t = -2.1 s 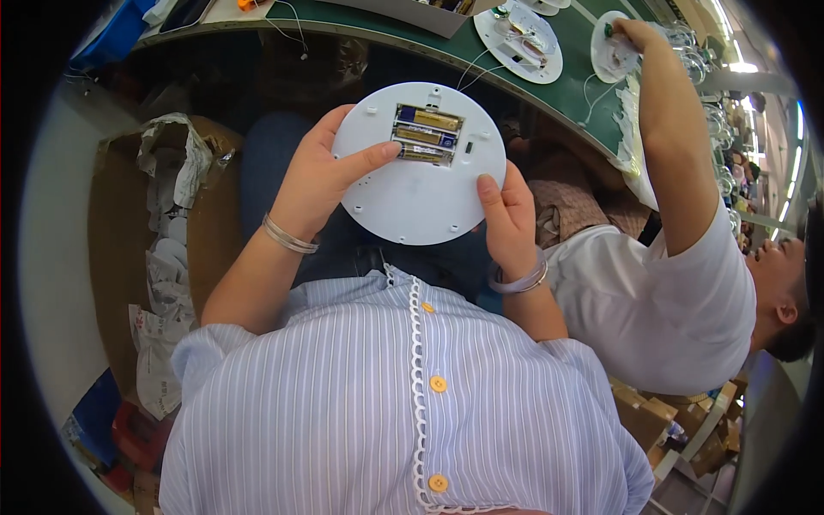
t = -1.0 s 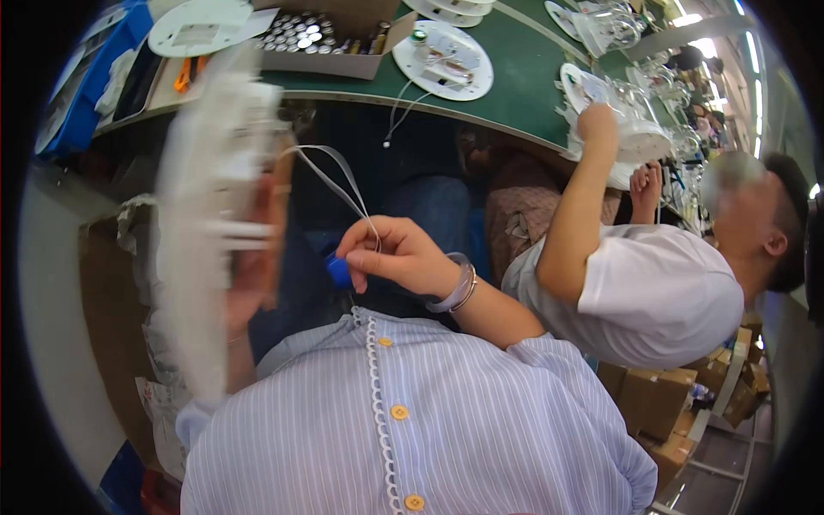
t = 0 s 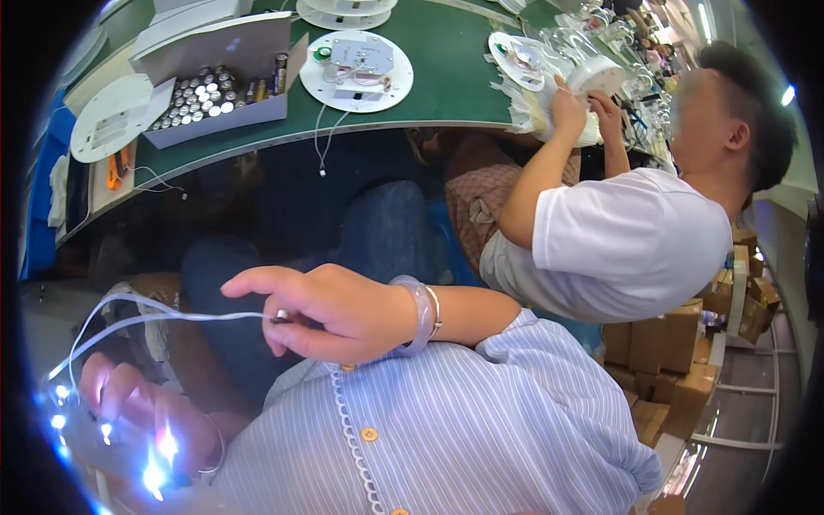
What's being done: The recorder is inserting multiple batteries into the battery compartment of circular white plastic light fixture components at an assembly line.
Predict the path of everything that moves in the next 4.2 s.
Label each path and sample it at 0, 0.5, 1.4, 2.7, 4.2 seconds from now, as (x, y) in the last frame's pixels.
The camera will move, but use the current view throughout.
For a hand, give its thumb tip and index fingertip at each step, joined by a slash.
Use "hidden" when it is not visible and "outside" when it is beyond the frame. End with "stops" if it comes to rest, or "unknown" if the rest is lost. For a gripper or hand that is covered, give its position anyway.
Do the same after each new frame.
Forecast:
round white light fixture base: (97, 457) (123, 481) (335, 141) (379, 56) (363, 56)
round white light fixture base: (113, 117) (113, 117) (113, 117) (113, 117) (93, 156)
left hand: (109, 464)/(92, 419) (142, 513)/(116, 467) (268, 235)/(339, 257) (225, 267)/(252, 261) (100, 231)/(94, 201)
right hand: (283, 332)/(235, 284) (288, 348)/(241, 297) (420, 158)/(391, 148) (414, 84)/(399, 93) (249, 84)/(262, 75)

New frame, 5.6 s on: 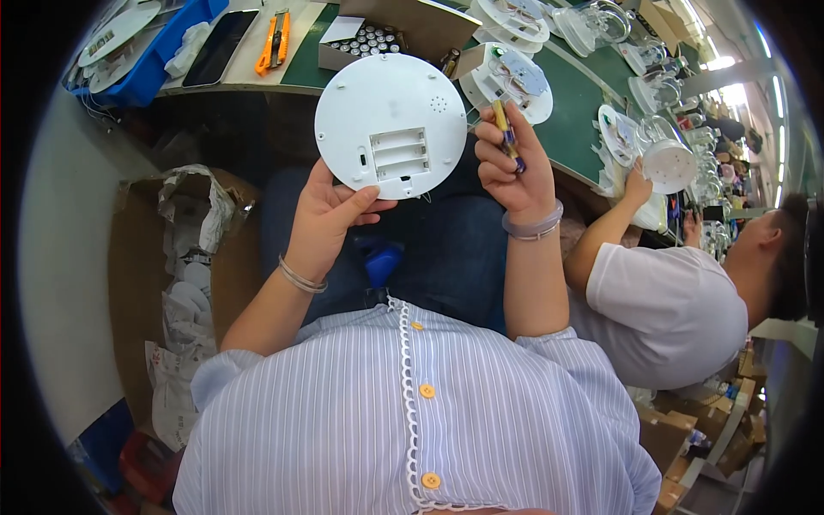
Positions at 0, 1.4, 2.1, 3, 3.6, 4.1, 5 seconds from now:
round white light fixture base: (390, 126) (422, 150) (417, 158) (413, 159) (410, 164) (407, 161) (347, 143)
gold and blue AA battery: (502, 122) (425, 170) (423, 173) (422, 172) (416, 172) (406, 177) (350, 153)
gold and blue AA battery: (514, 157) (486, 179) (521, 170) (413, 197) (413, 188) (404, 193) (355, 167)
left hand: (372, 187)/(357, 150) (394, 215)/(385, 179) (387, 193)/(402, 196) (385, 194)/(404, 194) (368, 177)/(382, 178) (380, 184)/(366, 154) (328, 167)/(333, 148)
right hand: (509, 111)/(486, 117) (447, 174)/(463, 150) (512, 173)/(516, 142) (433, 208)/(415, 191) (479, 184)/(466, 174) (458, 199)/(443, 196) (428, 87)/(432, 91)

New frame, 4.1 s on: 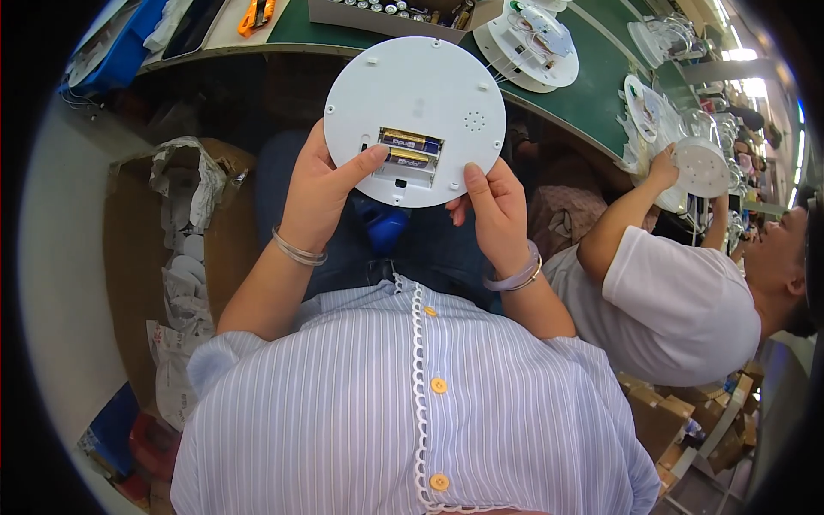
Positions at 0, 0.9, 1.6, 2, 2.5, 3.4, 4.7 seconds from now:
round white light fixture base: (413, 122) (349, 105) (347, 96) (376, 96) (391, 99) (386, 103) (113, 317)
gold and blue AA battery: (412, 140) (348, 114) (345, 105) (382, 107) (398, 114) (392, 121) hidden
gold and blue AA battery: (409, 158) (353, 129) (351, 123) (386, 125) (401, 134) (394, 140) hidden
gold and blue AA battery: hidden hidden outside (419, 118) (420, 149) (400, 158) hidden
left hand: (382, 149)/(366, 114) (322, 131)/(329, 109) (302, 119)/(314, 101) (328, 117)/(350, 102) (343, 120)/(363, 103) (346, 131)/(364, 111) (116, 388)/(74, 283)
right hand: (472, 167)/(455, 163) (439, 39)/(443, 44) outside (432, 116)/(424, 102) (444, 153)/(442, 141) (429, 147)/(436, 110) (426, 246)/(397, 198)

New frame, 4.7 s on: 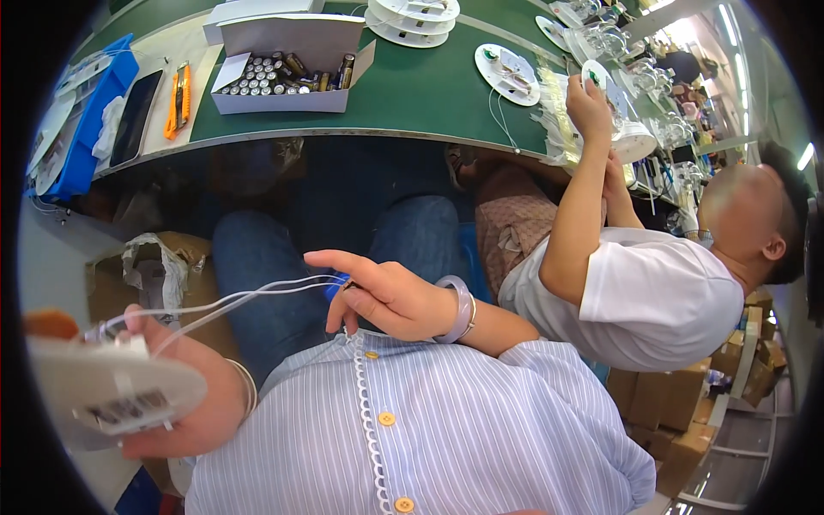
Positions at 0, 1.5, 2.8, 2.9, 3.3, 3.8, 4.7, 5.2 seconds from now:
round white light fixture base: (109, 390) (266, 219) (412, 90) stops
gold and blue AA battery: hidden hidden hidden hidden hidden hidden (316, 217) (327, 193)
gold and blue AA battery: hidden hidden hidden hidden hidden hidden (320, 236) (339, 216)
left hand: (122, 448)/(80, 371) (255, 238)/(313, 207) (308, 236)/(318, 234) (309, 235)/(319, 233) (309, 235)/(319, 234) (215, 241)/(224, 234) (224, 339)/(220, 333) (156, 346)/(148, 350)
right hand: (348, 301)/(312, 265) (364, 215)/(343, 182) (418, 36)/(425, 20) (340, 50)/(342, 38) (309, 85)/(310, 83) (326, 58)/(331, 52) (304, 204)/(310, 219) (323, 173)/(323, 200)

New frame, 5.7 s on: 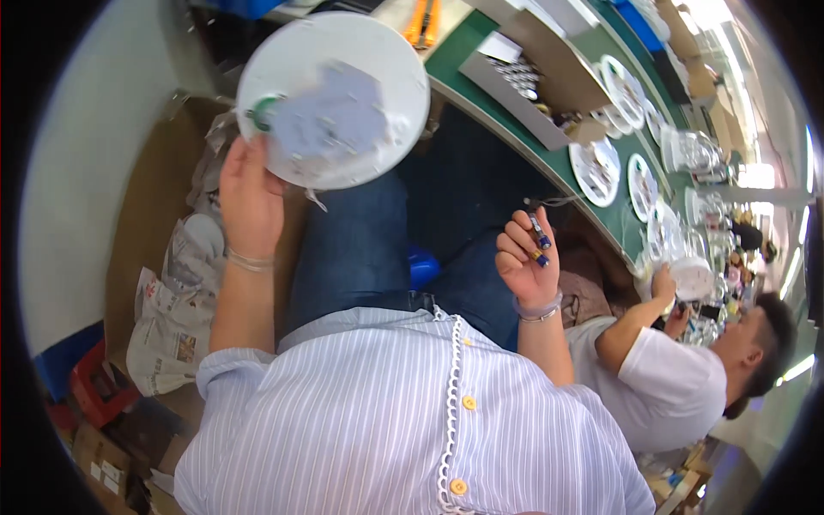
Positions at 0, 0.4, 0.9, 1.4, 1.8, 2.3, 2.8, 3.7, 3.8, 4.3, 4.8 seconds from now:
round white light fixture base: (332, 100) (495, 247) (512, 266) (498, 220) (493, 232) (499, 275) (493, 281) (496, 280) (494, 280) (486, 285) (486, 284)
gold and blue AA battery: (537, 229) (559, 287) (565, 294) (537, 289) (571, 281) (527, 267) (516, 266) (511, 263) (510, 263) (495, 267) (498, 260)
gold and blue AA battery: (537, 255) (550, 279) (564, 306) (537, 303) (566, 308) hidden hidden (558, 279) (557, 278) (539, 266) (518, 252)
left hand: (252, 142)/(264, 124) (464, 271)/(484, 266) (474, 305)/(497, 309) (463, 219)/(470, 200) (469, 227)/(468, 209) (489, 260)/(487, 242) (488, 270)/(484, 255) (488, 271)/(484, 252) (486, 272)/(483, 252) (483, 281)/(482, 265) (487, 273)/(485, 264)
right hand: (542, 210)/(534, 229) (559, 244)/(549, 255) (568, 264)/(553, 266) (550, 263)/(538, 259) (581, 276)/(569, 264) (524, 272)/(531, 245) (522, 276)/(523, 262) (536, 273)/(539, 244) (529, 276)/(533, 247) (511, 276)/(521, 268) (520, 259)/(523, 232)

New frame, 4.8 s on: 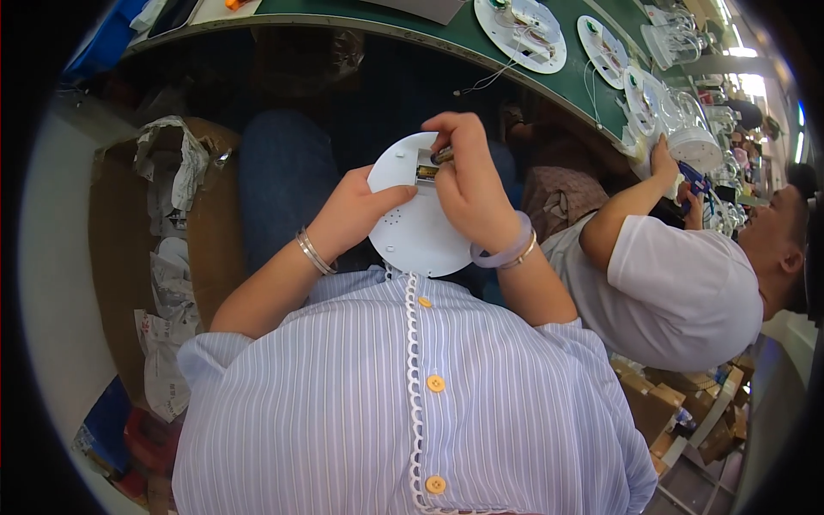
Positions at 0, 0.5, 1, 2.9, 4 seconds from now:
round white light fixture base: (422, 205) (423, 197) (420, 204) (378, 136) (378, 152)
gold and blue AA battery: (427, 173) (431, 167) (420, 174) (374, 103) (376, 122)
gold and blue AA battery: (443, 156) (474, 166) (421, 160) (373, 87) (376, 105)
gold and blue AA battery: hidden hidden hidden (364, 125) (379, 140)
left hand: (414, 192)/(417, 182) (405, 188)/(406, 172) (411, 194)/(409, 179) (331, 117)/(358, 123) (356, 137)/(334, 107)
right hand: (451, 164)/(437, 129) (472, 171)/(470, 149) (434, 173)/(425, 154) (394, 136)/(386, 114) (427, 142)/(443, 107)

